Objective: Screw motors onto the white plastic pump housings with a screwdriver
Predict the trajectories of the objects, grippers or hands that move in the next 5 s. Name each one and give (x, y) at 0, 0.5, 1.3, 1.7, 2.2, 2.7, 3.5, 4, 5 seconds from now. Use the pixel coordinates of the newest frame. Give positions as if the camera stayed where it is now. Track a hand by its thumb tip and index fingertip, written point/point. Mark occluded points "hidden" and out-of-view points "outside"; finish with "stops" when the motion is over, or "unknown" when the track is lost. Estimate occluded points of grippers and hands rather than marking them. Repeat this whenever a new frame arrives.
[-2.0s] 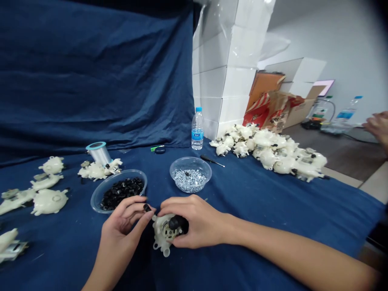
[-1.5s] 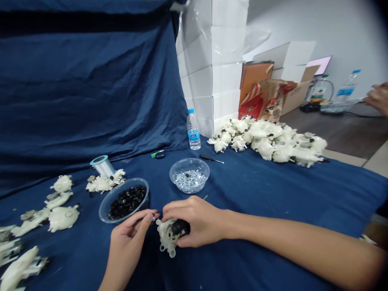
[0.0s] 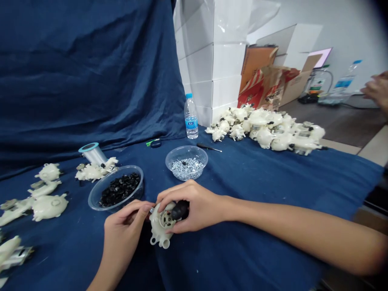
white plastic pump housing with motor: (162, 224) (162, 218) (158, 221) (155, 219) stops
black-handled screwdriver: (180, 211) (182, 203) (182, 201) (182, 165) (189, 167) (188, 173) (189, 175) (190, 175) (190, 184)
small black plastic clip: (149, 210) (147, 203) (144, 201) (144, 201) (145, 202) (144, 202) stops
left hand: (150, 203)/(154, 207) (148, 203)/(154, 197) (147, 202)/(148, 196) stops
right hand: (167, 233)/(158, 218) (165, 227)/(157, 207) (164, 234)/(155, 202) (182, 150)/(172, 153) (195, 152)/(197, 154) (192, 162)/(194, 161) (194, 165)/(197, 162) (194, 164)/(197, 162) (192, 189)/(194, 179)

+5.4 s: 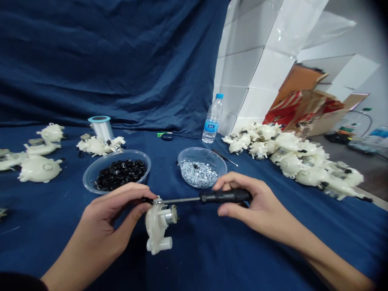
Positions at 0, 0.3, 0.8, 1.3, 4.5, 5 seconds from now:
black-handled screwdriver: (213, 197) (212, 200) (214, 202) (216, 203) (221, 210) (222, 211)
right hand: (214, 205)/(217, 197) (212, 197)/(216, 204) (208, 210)/(213, 201) (208, 213)/(210, 205) (220, 218)/(209, 207) (218, 215)/(209, 210)

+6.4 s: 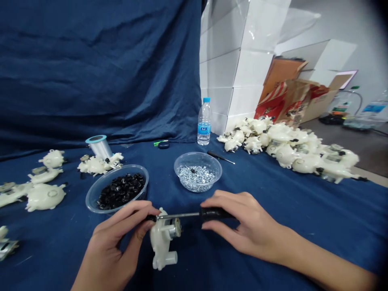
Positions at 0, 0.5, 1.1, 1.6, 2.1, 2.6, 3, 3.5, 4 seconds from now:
white plastic pump housing with motor: (162, 240) (163, 241) (165, 241) (166, 241) (169, 244) (168, 242) (169, 246) (170, 246) (166, 242)
black-handled screwdriver: (210, 213) (211, 212) (214, 215) (213, 214) (214, 212) (214, 207) (215, 209) (216, 205) (214, 211)
small black plastic clip: (152, 217) (154, 219) (156, 221) (157, 220) (161, 226) (157, 223) (158, 223) (157, 223) (153, 218)
left hand: (150, 219)/(158, 212) (150, 221)/(162, 216) (152, 219)/(165, 215) (154, 221)/(167, 216) (154, 226)/(168, 219) (154, 225)/(164, 221) (160, 221)/(168, 219) (160, 220)/(160, 224) (158, 215)/(158, 223)
right hand: (206, 218)/(202, 209) (207, 217)/(204, 213) (204, 224)/(204, 216) (208, 220)/(204, 214) (208, 215)/(205, 212) (212, 211)/(204, 205) (212, 213)/(201, 206) (216, 205)/(212, 201) (211, 218)/(208, 208)

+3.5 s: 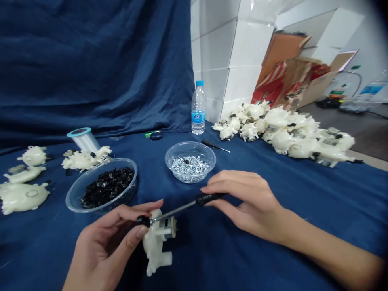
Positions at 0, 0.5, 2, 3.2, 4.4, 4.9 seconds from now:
white plastic pump housing with motor: (157, 244) (154, 239) (156, 247) (165, 256) outside hidden
black-handled screwdriver: (207, 198) (206, 204) (212, 207) (208, 199) outside outside
small black plastic clip: (143, 221) (140, 215) (147, 222) (168, 240) hidden hidden
left hand: (146, 218)/(148, 221) (144, 212)/(145, 220) (149, 220)/(151, 224) (164, 238)/(169, 237) unknown
right hand: (208, 198)/(203, 195) (202, 212)/(199, 201) (198, 221)/(202, 216) (193, 282)/(195, 216) outside outside

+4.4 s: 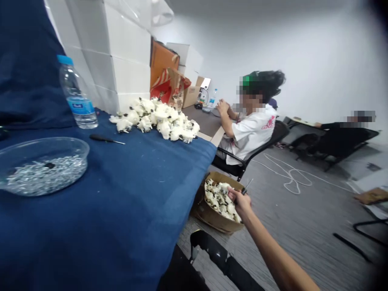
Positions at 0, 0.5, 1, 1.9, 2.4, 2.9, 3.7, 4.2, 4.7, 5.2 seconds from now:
black-handled screwdriver: (244, 191) (242, 208) (228, 159) (125, 121) (126, 126) (128, 130) (127, 129) (165, 110) (168, 117) (165, 119)
small black plastic clip: hidden hidden hidden hidden outside outside (55, 166) (49, 168) (42, 164) (39, 160)
white plastic pump housing with motor: hidden hidden hidden hidden hidden hidden (169, 125) (166, 124) (162, 124) (161, 129)
right hand: (233, 176)/(231, 176) (237, 189)/(236, 191) (219, 149)/(229, 159) (103, 116)/(104, 121) (109, 121)/(110, 125) (111, 126)/(112, 128) (106, 128)/(108, 131) (155, 115)/(160, 111) (161, 122)/(165, 120) (157, 123)/(162, 119)

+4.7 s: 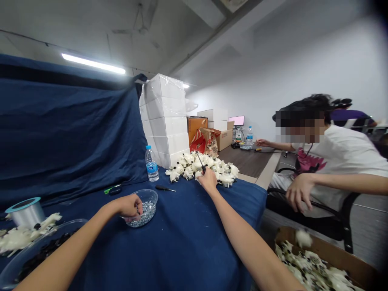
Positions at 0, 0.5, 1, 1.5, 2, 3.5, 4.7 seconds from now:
black-handled screwdriver: (204, 169) (201, 171) hidden hidden hidden (179, 189) (178, 192)
white plastic pump housing with motor: (199, 175) (199, 180) (199, 184) (191, 193) (185, 200) (179, 204) (178, 210)
left hand: (145, 215)/(142, 216) (143, 212)/(141, 211) (138, 193)/(136, 190) (120, 215)/(119, 210) (101, 238)/(101, 229) (114, 240)/(107, 237) (115, 242)/(104, 242)
right hand: (198, 173)/(202, 171) (195, 174)/(199, 171) (195, 181)/(198, 176) (185, 191)/(187, 183) (178, 198)/(179, 189) (175, 203)/(181, 189) (177, 201)/(180, 190)

